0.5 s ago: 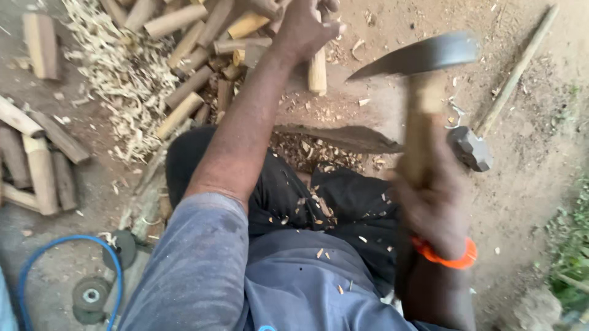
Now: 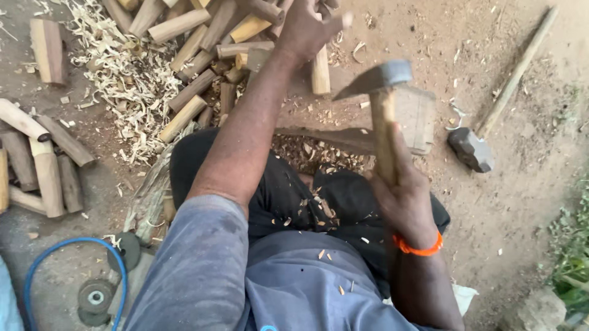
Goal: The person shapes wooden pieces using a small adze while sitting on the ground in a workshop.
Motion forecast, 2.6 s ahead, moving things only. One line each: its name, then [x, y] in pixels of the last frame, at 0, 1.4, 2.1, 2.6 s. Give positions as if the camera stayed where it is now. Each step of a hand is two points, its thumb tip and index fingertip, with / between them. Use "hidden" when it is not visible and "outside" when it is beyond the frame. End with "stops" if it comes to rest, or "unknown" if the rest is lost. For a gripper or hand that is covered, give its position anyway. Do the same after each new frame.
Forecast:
small adze with wooden handle: [383, 115] [381, 119] [427, 108] [401, 112]
left hand: [352, 21]/[337, 8] [352, 6]/[337, 6] [349, 15]/[340, 8] [355, 6]/[342, 5]
right hand: [371, 176]/[392, 129] [367, 174]/[393, 122] [399, 182]/[440, 138] [380, 174]/[409, 121]

